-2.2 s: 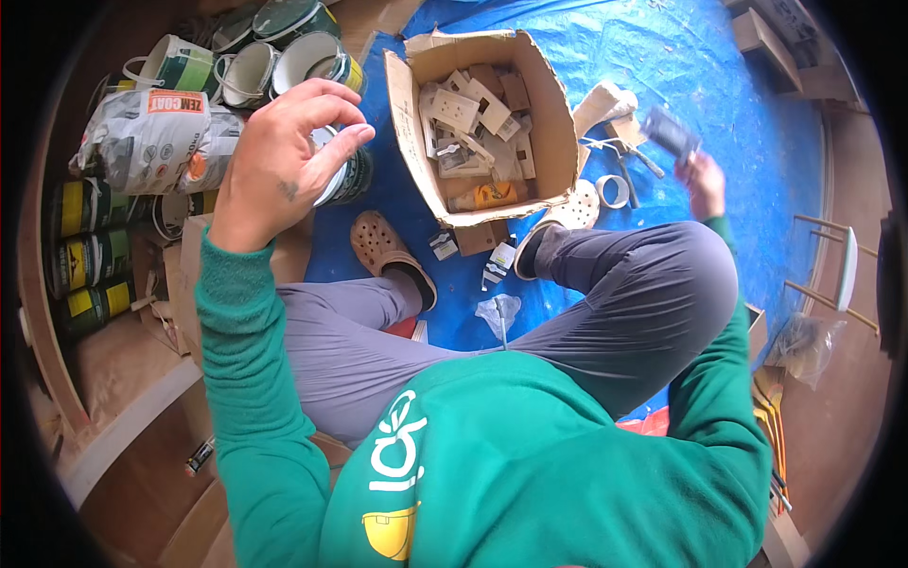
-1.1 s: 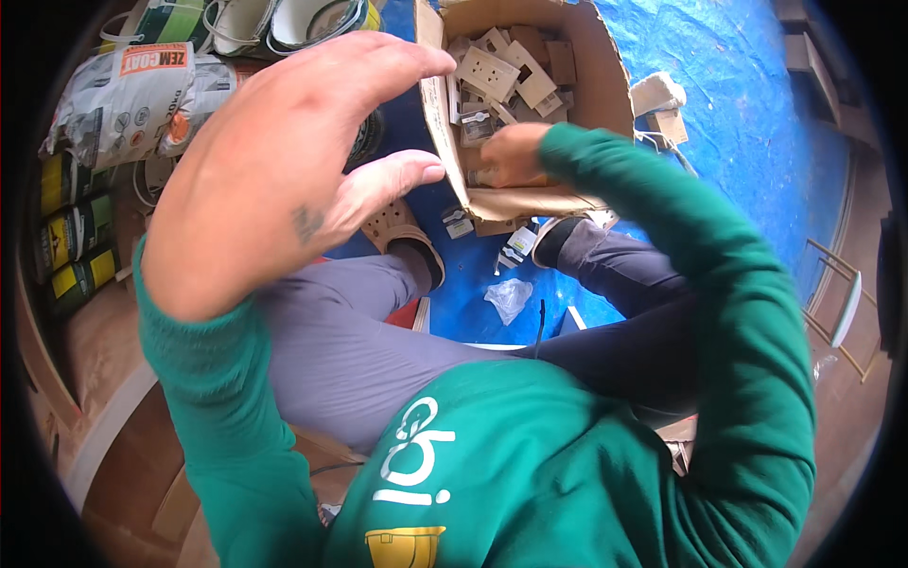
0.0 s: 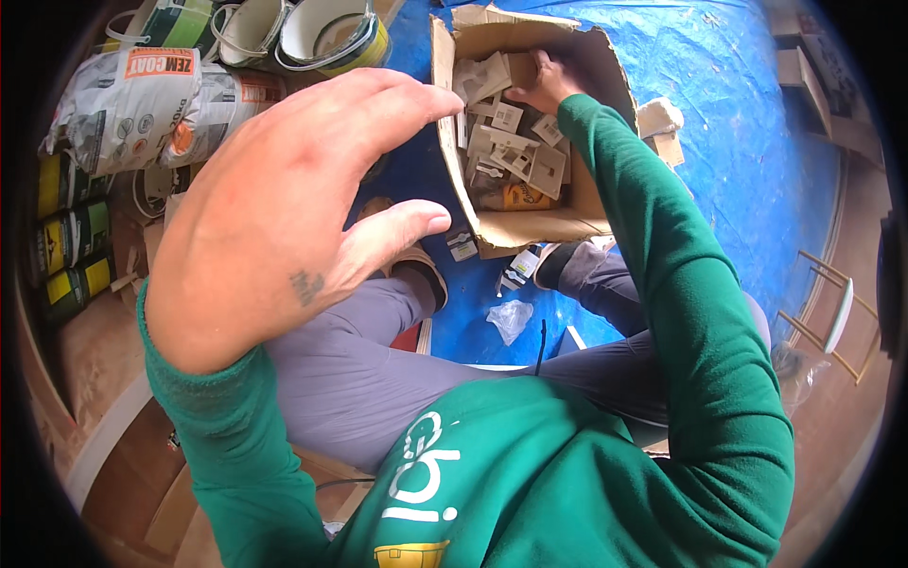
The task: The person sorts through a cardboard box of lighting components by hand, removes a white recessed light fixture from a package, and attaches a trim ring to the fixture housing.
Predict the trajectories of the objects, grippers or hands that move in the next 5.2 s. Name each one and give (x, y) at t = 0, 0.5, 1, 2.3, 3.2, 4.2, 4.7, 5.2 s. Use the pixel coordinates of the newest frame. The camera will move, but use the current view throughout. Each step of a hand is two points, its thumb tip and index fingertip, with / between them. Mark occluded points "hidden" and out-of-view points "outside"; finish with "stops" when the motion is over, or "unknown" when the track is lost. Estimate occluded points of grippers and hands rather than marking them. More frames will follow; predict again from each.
white plastic bag of screws: hidden hidden hidden (528, 118) (551, 106) (613, 173) (577, 206) (573, 198)
small brown product box: (521, 71) (498, 77) stops
small brown product box: (568, 97) (568, 97) (533, 92) (505, 191) stops
right hand: (508, 88)/(533, 54) (493, 167)/(495, 145) (519, 112)/(547, 83) (538, 136)/(547, 123) (556, 71)/(545, 83) (624, 192)/(608, 159) (642, 224)/(612, 144) (657, 203)/(619, 139)

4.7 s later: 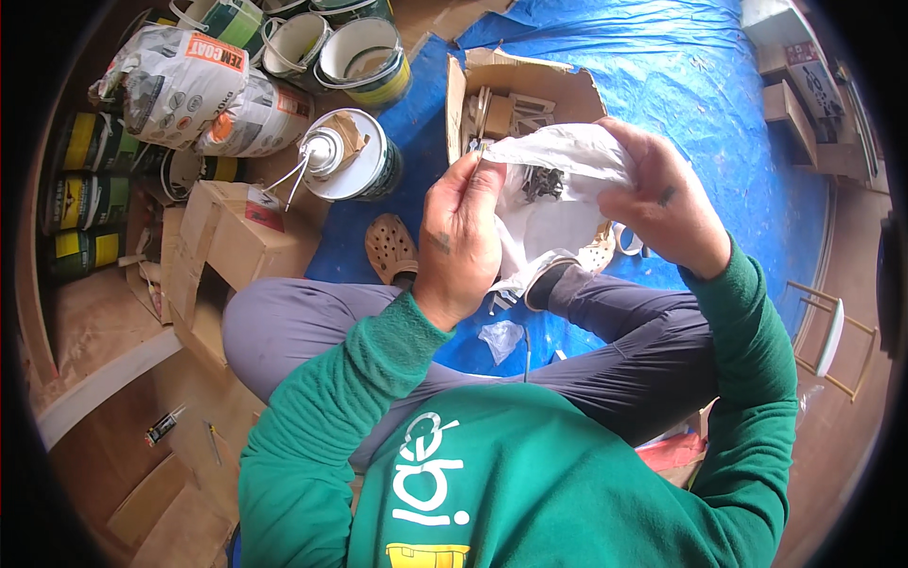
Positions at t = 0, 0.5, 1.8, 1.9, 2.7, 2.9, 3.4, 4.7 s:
white plastic bag of screws: (550, 192) (547, 187) (390, 77) (387, 71) (315, 71) (324, 66) (328, 77) (370, 71)
left hand: (486, 164)/(514, 160) (512, 185)/(504, 153) (396, 61)/(408, 55) (393, 56)/(406, 48) (305, 77)/(326, 33) (322, 62)/(336, 27) (304, 85)/(314, 44) (345, 38)/(361, 16)
right hand: (603, 205)/(576, 145) (613, 186)/(582, 143) (544, 154)/(535, 132) (547, 160)/(540, 142) (525, 173)/(520, 164) (528, 169)/(523, 152) (524, 173)/(513, 157) (541, 129)/(544, 132)

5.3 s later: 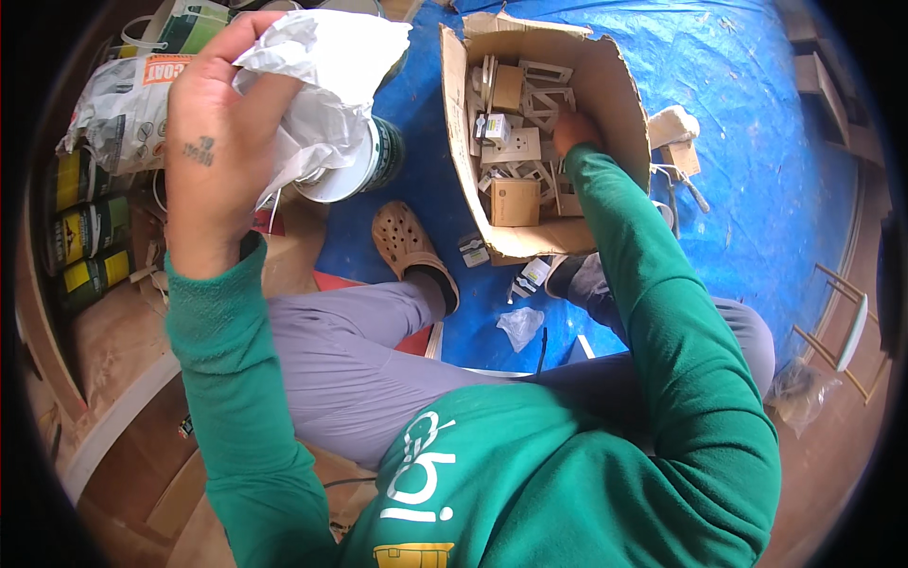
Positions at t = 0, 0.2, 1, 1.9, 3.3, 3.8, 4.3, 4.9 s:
white plastic bag of screws: (321, 82) (329, 78) (312, 109) (338, 124) (347, 91) (334, 115) (329, 119) (341, 112)
small brown product box: (515, 202) (515, 202) (515, 202) (515, 202) (506, 194) (538, 190) hidden hidden
white and gray socket module: hidden hidden (563, 131) (559, 113) hidden hidden (491, 179) (548, 198)
left hand: (291, 74)/(306, 24) (296, 69)/(314, 28) (299, 72)/(310, 61) (339, 65)/(339, 67) (303, 81)/(326, 44) (324, 77)/(322, 72) (334, 75)/(333, 70) (341, 70)/(341, 63)
right hand: (562, 124)/(563, 108) (553, 125)/(558, 103) (547, 115)/(544, 122) (534, 95)/(529, 97) (522, 165)/(530, 163) (547, 189)/(556, 161) (514, 181)/(503, 162) (576, 204)/(566, 179)

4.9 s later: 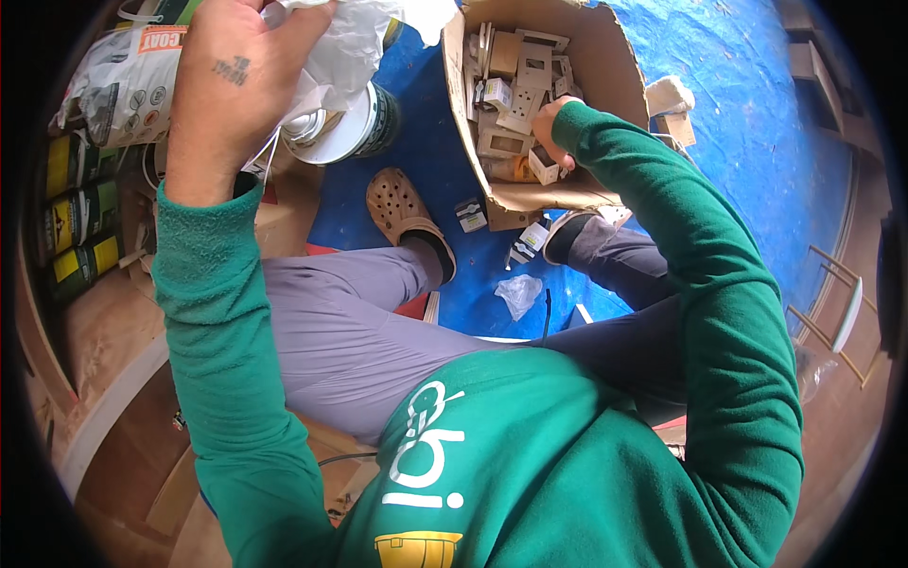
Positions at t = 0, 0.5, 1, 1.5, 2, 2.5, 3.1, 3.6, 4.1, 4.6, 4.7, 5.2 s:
white plastic bag of screws: (352, 40) (356, 35) (341, 30) (339, 14) (333, 18) (332, 21) (333, 32) (344, 34) (335, 33) (324, 31) (324, 31) (300, 19)
white and gray socket module: (543, 163) (548, 136) (552, 101) (562, 77) (544, 69) (490, 93) hidden hidden hidden hidden hidden hidden
left hand: (355, 1)/outside (353, 2)/outside outside (298, 10)/outside (303, 4)/outside (298, 5)/outside (280, 27)/outside (289, 29)/outside (279, 28)/outside (264, 29)/outside (268, 26)/outside outside
right hand: (572, 168)/(562, 145) (490, 147)/(491, 139) (536, 75)/(516, 91) (579, 61)/(536, 47) (576, 58)/(536, 40) (498, 102)/(486, 74) (518, 108)/(504, 93) (485, 114)/(470, 90) (519, 115)/(507, 100) (510, 65)/(516, 47) (507, 50)/(529, 36) (494, 78)/(501, 59)

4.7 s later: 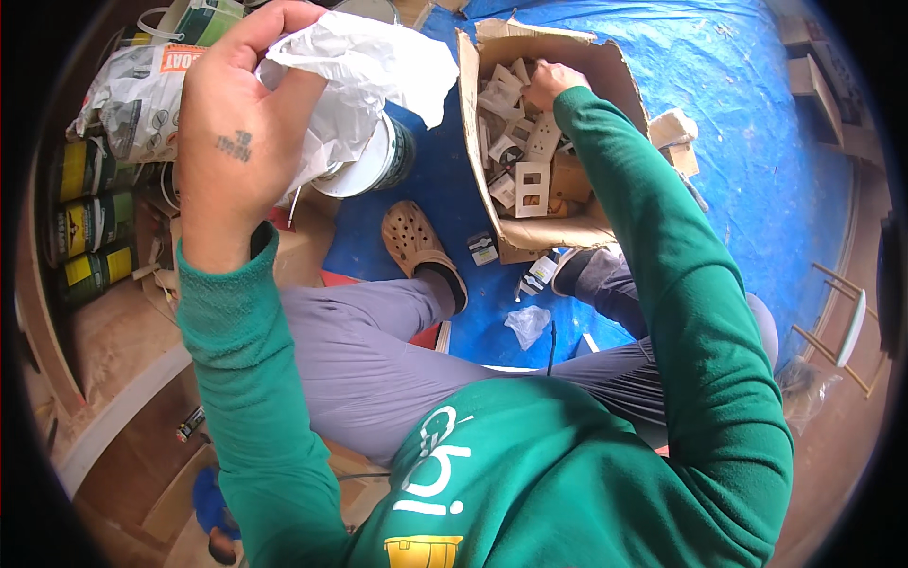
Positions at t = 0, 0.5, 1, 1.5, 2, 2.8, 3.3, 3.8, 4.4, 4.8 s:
white plastic bag of screws: (355, 82) (331, 70) (326, 80) (344, 73) (351, 76) (363, 79) (429, 89) (542, 130) hidden hidden
small brown product box: (513, 93) (513, 93) (513, 93) (517, 135) (526, 161) (522, 160) (592, 50) (709, 122) (598, 129) (616, 116)
left hand: (301, 73)/(334, 34) (303, 45)/(315, 22) (296, 53)/(308, 30) (317, 47)/(322, 23) (320, 55)/(327, 26) (338, 60)/(346, 44) (433, 76)/(438, 63) (535, 118)/(546, 104) (558, 145)/(550, 94) (543, 147)/(526, 76)
right hand: (517, 87)/(539, 71) (505, 115)/(512, 96) (508, 169)/(513, 160) (524, 165)/(530, 115) (545, 237)/(534, 213) (518, 161)/(527, 127) (603, 59)/(602, 51) (724, 155)/(716, 89) (610, 199)/(628, 60) (594, 202)/(659, 44)

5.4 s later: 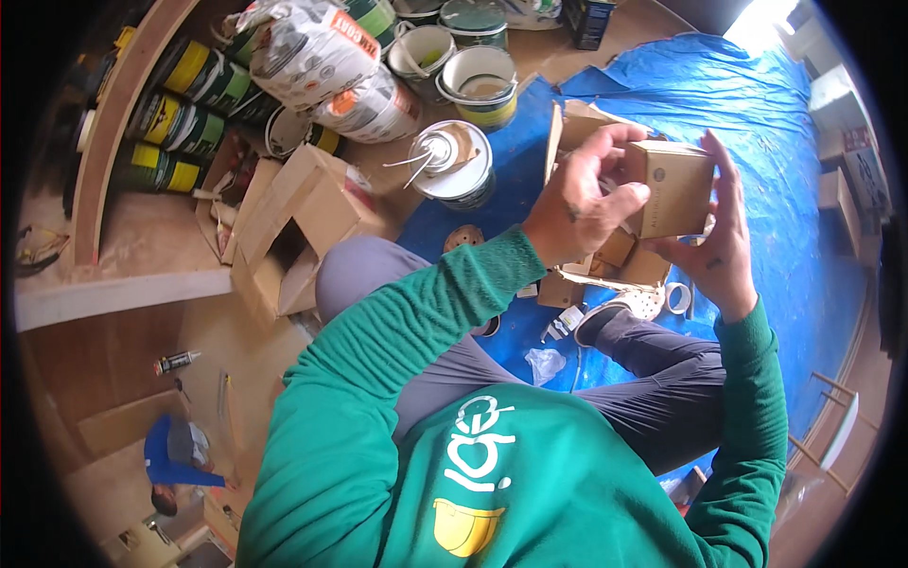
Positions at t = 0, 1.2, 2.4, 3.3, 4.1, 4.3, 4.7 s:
small brown product box: (668, 189) (687, 222) (682, 191) (671, 190) (708, 182) (724, 191) (739, 192)
light fixture in white wrapping: hidden hidden (646, 198) (629, 194) (650, 155) (661, 150) (684, 169)
left hand: (641, 194)/(643, 143) (604, 159)/(637, 124) (638, 206)/(646, 185) (648, 200)/(649, 190) (615, 125)/(641, 141) (618, 113)/(657, 134) (645, 133)/(668, 150)
right hand: (653, 239)/(708, 132) (661, 234)/(699, 161) (672, 226)/(705, 158) (669, 227)/(693, 164) (671, 218)/(740, 155) (676, 228)/(772, 168) (686, 235)/(776, 168)

